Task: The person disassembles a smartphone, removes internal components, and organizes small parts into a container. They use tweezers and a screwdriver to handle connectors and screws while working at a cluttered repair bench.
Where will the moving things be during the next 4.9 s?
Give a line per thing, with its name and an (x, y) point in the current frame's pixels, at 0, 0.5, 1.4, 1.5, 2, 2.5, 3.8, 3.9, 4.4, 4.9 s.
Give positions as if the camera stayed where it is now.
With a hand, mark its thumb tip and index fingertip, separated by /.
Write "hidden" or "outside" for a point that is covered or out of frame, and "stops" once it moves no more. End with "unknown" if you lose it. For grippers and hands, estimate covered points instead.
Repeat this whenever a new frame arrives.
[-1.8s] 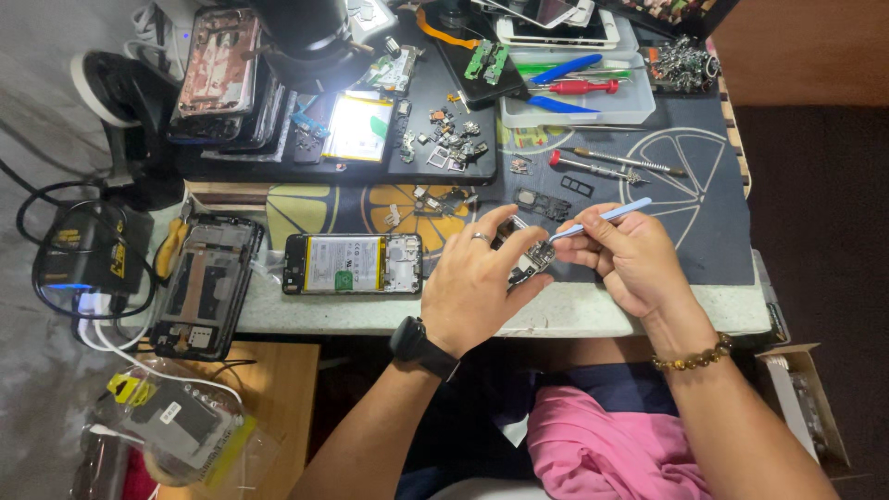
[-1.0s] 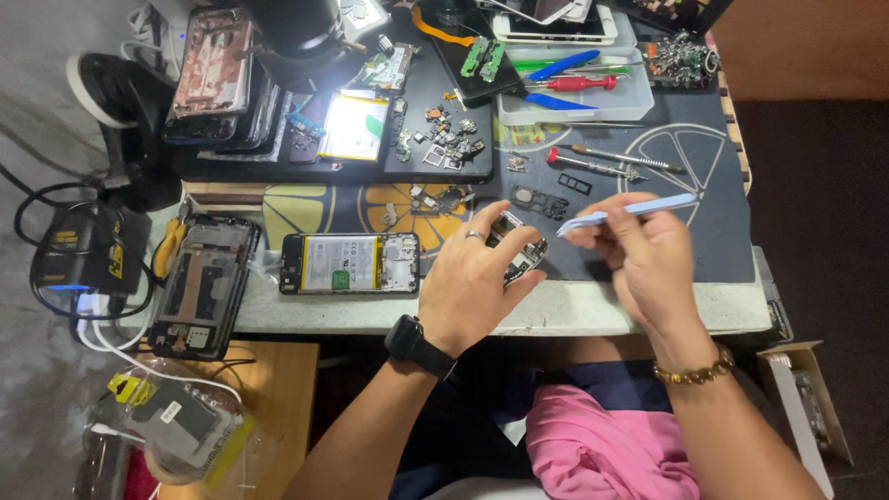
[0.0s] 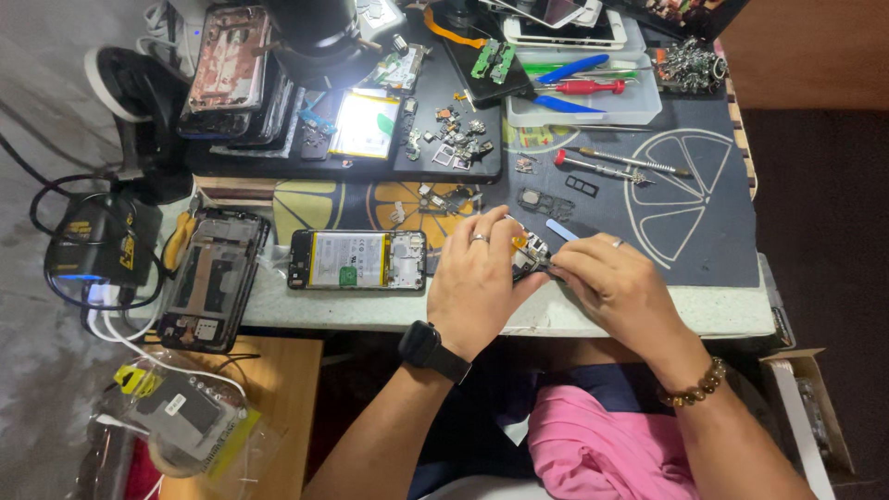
white phone frame with orange flex cable: (522, 256) (523, 251) (512, 291) (508, 299) (512, 290) (508, 291) (488, 295) (487, 296) (479, 270) (479, 270)
small phone circuit component: (538, 253) (536, 233) (535, 231) (534, 232) (524, 234) (510, 245) (508, 242) (516, 203) (411, 107) hidden
left hand: (538, 278)/(516, 228) (548, 273)/(516, 231) (503, 381)/(502, 302) (483, 382)/(498, 313) (533, 363)/(506, 299) (495, 260)/(494, 240) (487, 255)/(481, 249) (491, 259)/(477, 251) (501, 273)/(480, 274) (498, 269)/(477, 271)
right hand: (558, 274)/(559, 259) (547, 235)/(552, 221) (545, 241)/(545, 220) (542, 245)/(545, 220) (533, 250)/(534, 222) (523, 262)/(515, 236) (522, 245)/(515, 240) (530, 207)/(525, 202) (421, 105)/(423, 104) (475, 98)/(493, 99)

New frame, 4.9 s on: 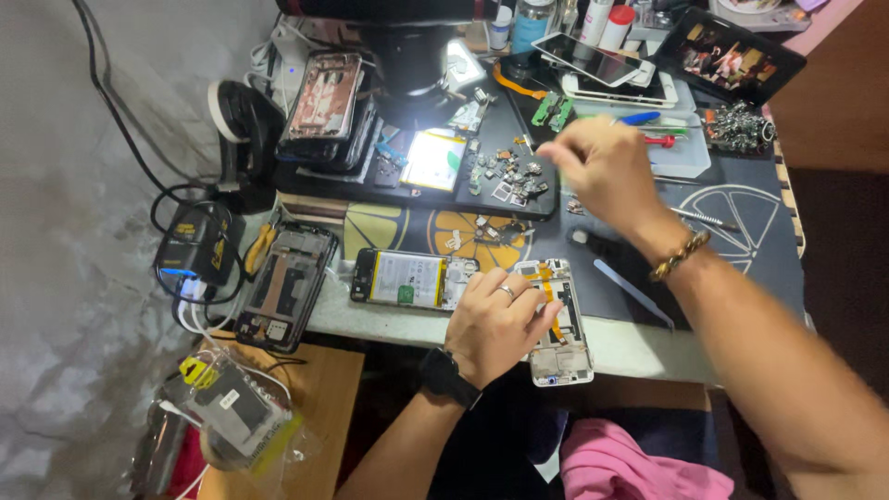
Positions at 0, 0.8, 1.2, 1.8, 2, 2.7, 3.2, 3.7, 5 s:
clear bottle with blue label: (531, 26) (529, 13) outside (516, 353) (504, 353) (497, 345) (497, 339) (500, 335) (503, 333)
white bottle cap: hidden outside (535, 80) (537, 331) (525, 335) (515, 330) (592, 286) (608, 297) (608, 297)
left hand: (558, 308)/(538, 308) (556, 295)/(541, 289) (548, 295)/(535, 267) (532, 358)/(515, 300) (522, 366)/(515, 300) (530, 361)/(502, 293) (527, 357)/(508, 305) (535, 361)/(498, 293) (542, 363)/(500, 295)
right hand: (545, 150)/(561, 153) outside outside (518, 354)/(532, 300) (516, 370)/(507, 303) (514, 370)/(490, 294) (587, 326)/(580, 269) (599, 279)/(601, 256) (530, 177)/(525, 170)

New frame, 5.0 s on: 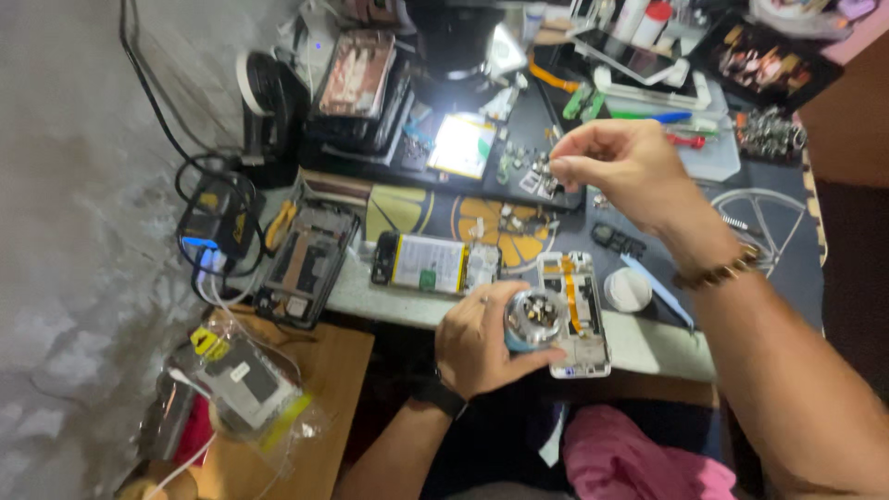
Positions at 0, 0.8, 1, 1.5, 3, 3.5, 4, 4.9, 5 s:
right hand: (558, 167)/(552, 159) (572, 201)/(562, 193) (553, 142)/(549, 131) (527, 139)/(530, 136) (543, 145)/(536, 135) (542, 136)/(539, 124) (573, 305)/(550, 293) (534, 133)/(529, 130) (540, 175)/(534, 171)

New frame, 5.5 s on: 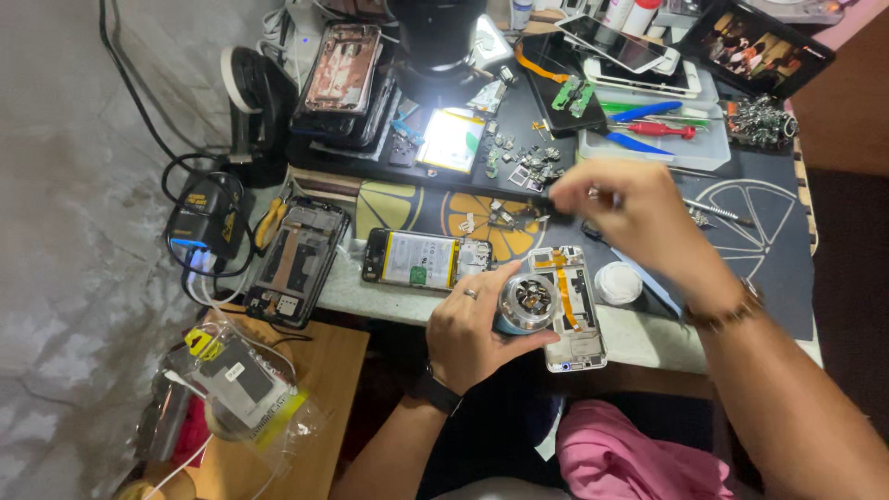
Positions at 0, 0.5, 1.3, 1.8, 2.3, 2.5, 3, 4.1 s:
right hand: (569, 199)/(559, 195) (535, 140)/(533, 133) (563, 187)/(559, 182) (523, 143)/(522, 133) (524, 145)/(521, 132) (525, 140)/(522, 128) (552, 282)/(539, 268) (535, 143)/(537, 137)

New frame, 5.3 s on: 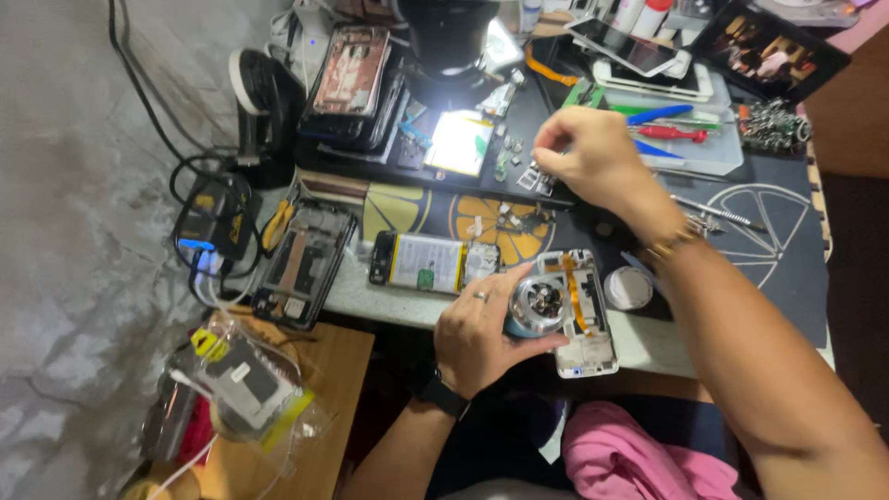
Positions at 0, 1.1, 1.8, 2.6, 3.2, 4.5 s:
right hand: (534, 153)/(541, 145) (557, 166)/(555, 158) (587, 267)/(586, 262) (579, 173)/(549, 167) (578, 158)/(555, 160) (564, 142)/(566, 142)

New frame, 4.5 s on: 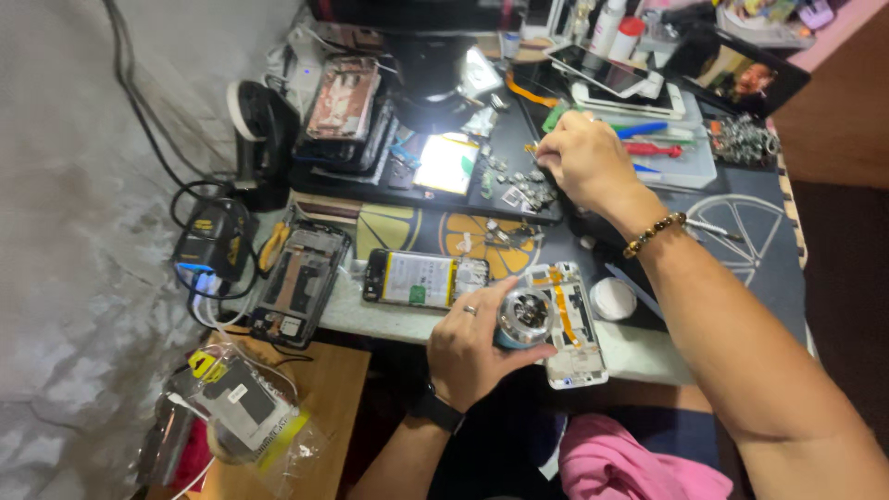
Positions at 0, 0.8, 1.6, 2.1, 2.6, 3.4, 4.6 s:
clear bottle with blue label: (522, 318) (522, 317) (519, 318) (536, 337) (557, 343) (573, 317) outside
white bottle cap: (613, 299) hidden (621, 284) (559, 329) (592, 331) (608, 308) outside
left hand: (552, 346)/(510, 274) (550, 344)/(509, 274) (547, 345)/(512, 283) (565, 362)/(536, 294) (583, 379)/(558, 304) (597, 347)/(578, 268) (553, 314)/(542, 268)
right hand: (541, 160)/(543, 159) (555, 300)/(545, 287) (623, 306)/(628, 266) (590, 363)/(543, 327) (600, 388)/(559, 288) (611, 340)/(600, 275) (520, 11)/outside

